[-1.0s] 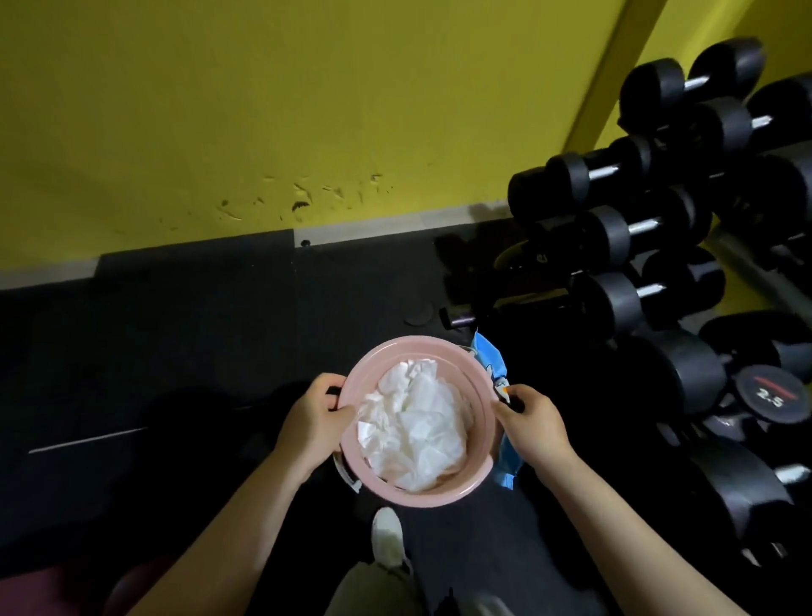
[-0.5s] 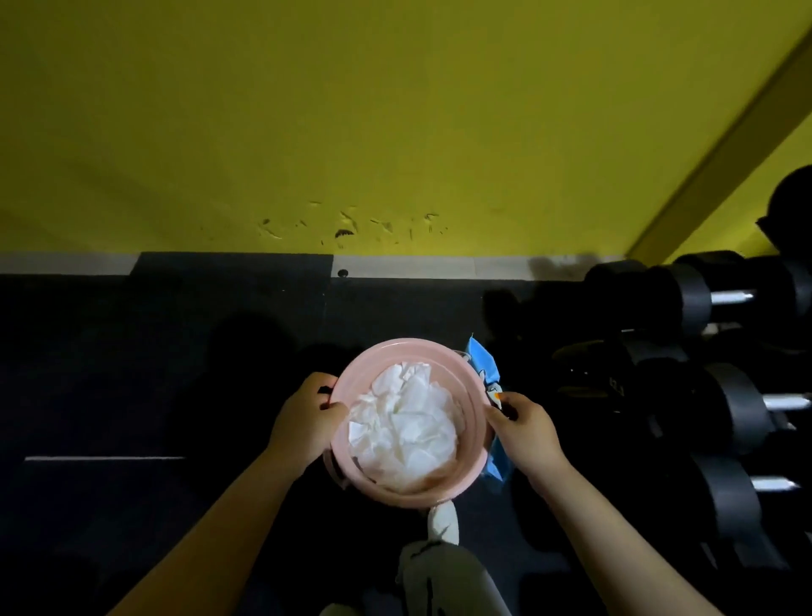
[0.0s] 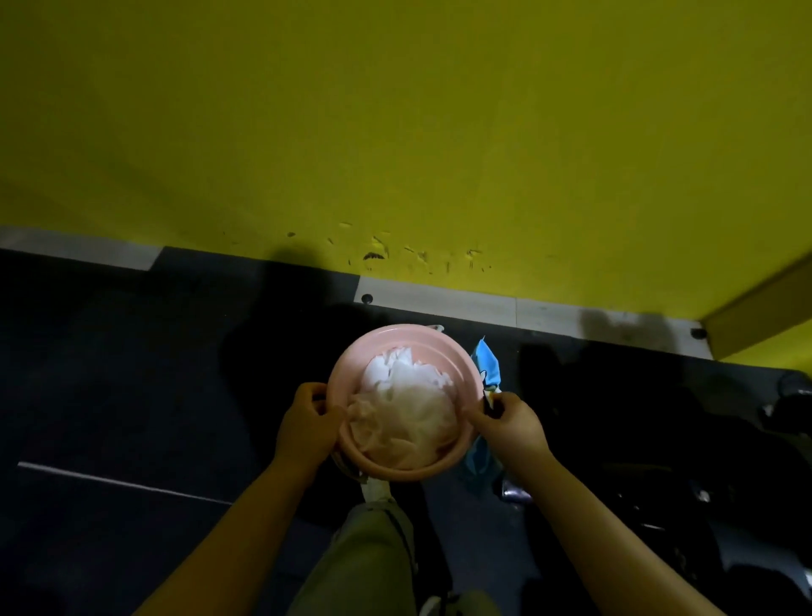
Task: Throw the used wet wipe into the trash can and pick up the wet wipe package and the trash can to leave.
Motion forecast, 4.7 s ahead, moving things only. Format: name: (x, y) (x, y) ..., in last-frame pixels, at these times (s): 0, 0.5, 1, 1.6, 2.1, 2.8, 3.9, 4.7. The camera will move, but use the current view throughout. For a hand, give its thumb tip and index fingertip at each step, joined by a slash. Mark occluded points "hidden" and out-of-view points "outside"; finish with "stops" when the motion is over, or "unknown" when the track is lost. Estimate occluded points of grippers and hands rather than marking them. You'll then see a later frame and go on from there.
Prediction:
pink trash can with used wipes: (405, 403) (394, 260) (399, 220) (391, 254) (395, 277) stops
blue wet wipe package: (488, 398) (456, 264) (446, 226) (425, 259) (424, 278) (420, 293) (437, 272) (448, 291)
left hand: (342, 406)/(330, 389) (350, 262)/(338, 252) (368, 218)/(359, 218) (364, 257)/(363, 255) (372, 282)/(369, 279) (381, 262)/(381, 262) (432, 252)/(432, 264) (434, 281)/(438, 277)
right hand: (465, 408)/(477, 415) (443, 273)/(454, 274) (437, 233)/(448, 233) (418, 261)/(424, 266) (419, 279)/(422, 282) (411, 293)/(412, 294) (439, 288)/(439, 282) (460, 298)/(463, 302)

